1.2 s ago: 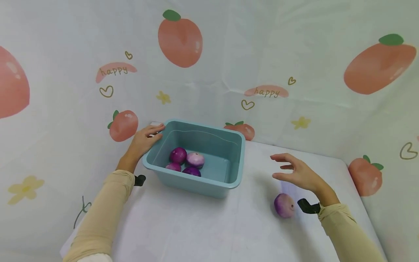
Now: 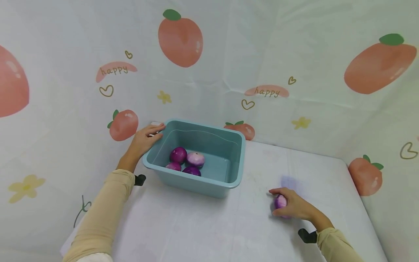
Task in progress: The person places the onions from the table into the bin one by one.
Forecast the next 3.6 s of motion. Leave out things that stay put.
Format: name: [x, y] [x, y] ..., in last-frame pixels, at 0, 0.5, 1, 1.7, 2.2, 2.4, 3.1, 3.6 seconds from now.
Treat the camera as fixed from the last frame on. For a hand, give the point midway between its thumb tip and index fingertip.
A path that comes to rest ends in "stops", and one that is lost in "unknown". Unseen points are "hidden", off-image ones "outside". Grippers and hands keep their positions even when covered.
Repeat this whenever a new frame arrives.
pale purple onion: [282, 205] [282, 202] [277, 191] [256, 155] [219, 137] [208, 133] [188, 142] [202, 151]
right hand: [271, 203] [272, 201] [272, 189] [246, 157] [209, 140] [199, 134] [180, 141] [193, 149]

